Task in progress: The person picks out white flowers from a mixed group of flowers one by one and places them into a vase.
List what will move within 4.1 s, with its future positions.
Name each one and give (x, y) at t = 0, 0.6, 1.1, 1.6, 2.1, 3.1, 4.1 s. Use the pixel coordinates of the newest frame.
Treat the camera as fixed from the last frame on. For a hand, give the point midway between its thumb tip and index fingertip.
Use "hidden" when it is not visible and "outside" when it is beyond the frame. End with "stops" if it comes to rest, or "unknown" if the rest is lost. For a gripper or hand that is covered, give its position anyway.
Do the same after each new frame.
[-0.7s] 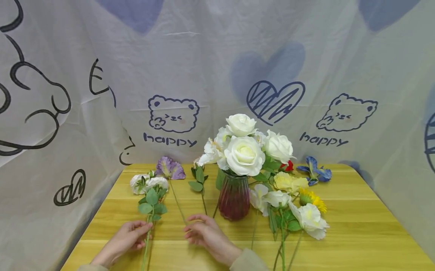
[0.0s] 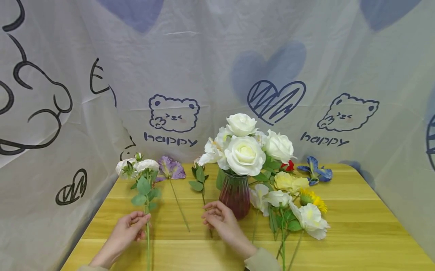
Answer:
white peony spray with two blooms and a bud: (141, 176) (144, 149) (148, 122) (156, 92) (159, 78) (188, 111) (189, 128)
left hand: (153, 211) (161, 194) (174, 171) (192, 147) (206, 132) (223, 151) (218, 150)
right hand: (204, 206) (223, 197) (245, 185) (234, 177) stops

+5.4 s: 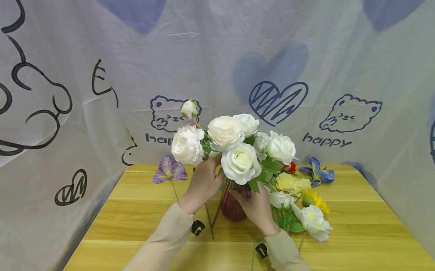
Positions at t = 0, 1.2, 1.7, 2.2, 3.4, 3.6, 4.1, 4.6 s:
white peony spray with two blooms and a bud: (207, 139) (203, 150) (182, 146) stops
purple ribbed glass vase with white flowers: (235, 199) (235, 199) (230, 198) (222, 198) stops
left hand: (226, 159) (220, 163) (204, 177) (199, 192) (229, 229) (229, 229) (232, 221) (241, 203)
right hand: (233, 180) (234, 178) (229, 179) (230, 180) (252, 219) (250, 218) (255, 213) (256, 210)

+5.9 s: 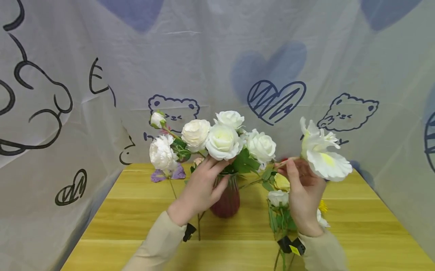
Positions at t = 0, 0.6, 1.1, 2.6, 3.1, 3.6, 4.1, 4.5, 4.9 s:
white iris stem: (322, 153) (318, 152) hidden (197, 167) stops
left hand: (230, 166) (225, 161) (224, 160) (206, 186) (214, 188) (223, 183) (224, 182) (224, 181) (221, 184)
right hand: (284, 160) (278, 152) unknown

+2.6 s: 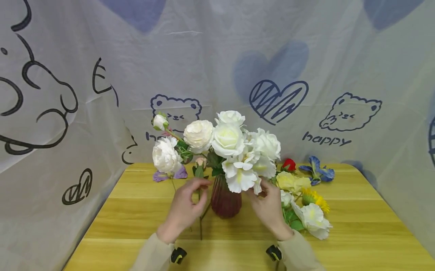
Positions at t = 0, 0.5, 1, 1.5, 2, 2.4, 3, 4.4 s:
left hand: (209, 185) (217, 186) (225, 181) (226, 180) (227, 179) (224, 183) (223, 209) (264, 247)
right hand: (244, 182) (258, 184) (266, 186) (267, 187) (271, 188) (274, 191) (284, 207) (274, 234)

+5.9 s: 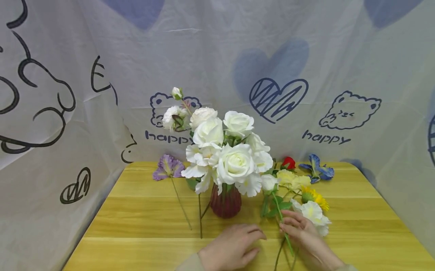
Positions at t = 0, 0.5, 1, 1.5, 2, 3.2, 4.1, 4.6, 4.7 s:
white rose with a bright green stem: (269, 184) (286, 167) (295, 150) (307, 139) (319, 132) (297, 141) (284, 140) (284, 133) (283, 133)
left hand: (260, 238) (254, 222) (258, 207) (253, 188) (242, 177) unknown
right hand: (276, 213) (277, 201) (281, 185) (284, 171) (282, 162) (256, 156) (253, 155) stops

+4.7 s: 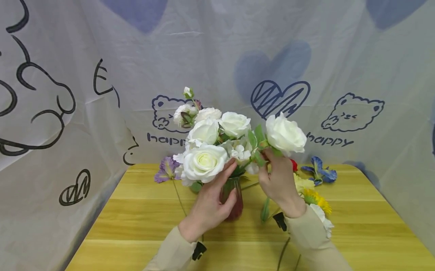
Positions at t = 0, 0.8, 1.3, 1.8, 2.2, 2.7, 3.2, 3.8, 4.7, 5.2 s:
white rose with a bright green stem: (285, 135) (273, 140) (272, 137) (281, 143) (283, 138) (282, 130) (265, 138) (269, 144) (269, 139) (269, 139)
right hand: (255, 155) (255, 164) (259, 165) (262, 153) (265, 159) (258, 158) (250, 166) (248, 168) (278, 182) (300, 203)

